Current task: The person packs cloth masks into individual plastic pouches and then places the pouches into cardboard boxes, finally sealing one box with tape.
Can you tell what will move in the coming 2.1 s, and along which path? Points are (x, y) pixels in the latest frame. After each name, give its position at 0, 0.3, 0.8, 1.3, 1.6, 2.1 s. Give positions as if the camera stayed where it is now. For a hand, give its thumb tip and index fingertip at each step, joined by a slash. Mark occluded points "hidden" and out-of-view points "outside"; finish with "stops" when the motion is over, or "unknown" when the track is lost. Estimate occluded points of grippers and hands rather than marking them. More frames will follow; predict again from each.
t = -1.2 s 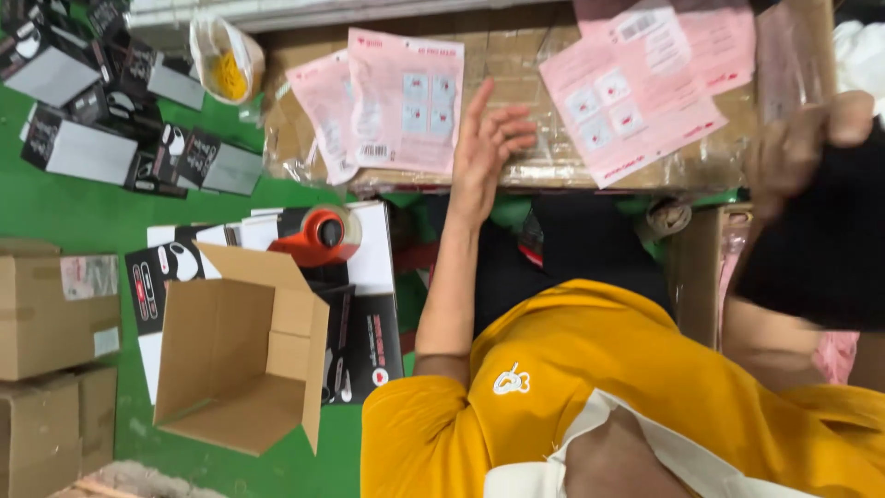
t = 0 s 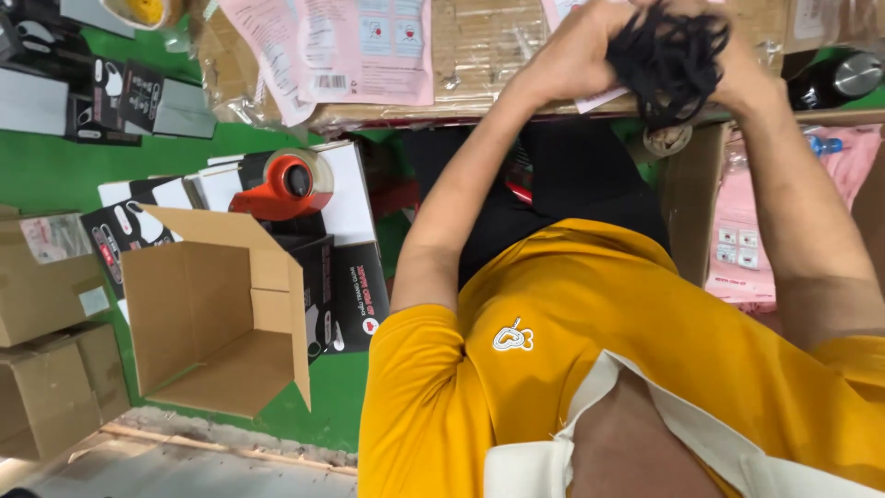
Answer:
stack of black cloth masks: (666, 58) (818, 20) outside outside outside (717, 1)
pink plastic pouch: (597, 62) (648, 6) outside (569, 51) (426, 184) (365, 420)
left hand: (643, 86)/(643, 59) (673, 47)/(668, 28) outside outside outside (674, 63)/outside
right hand: (654, 53)/(667, 17) (825, 3)/outside outside outside outside (695, 49)/outside

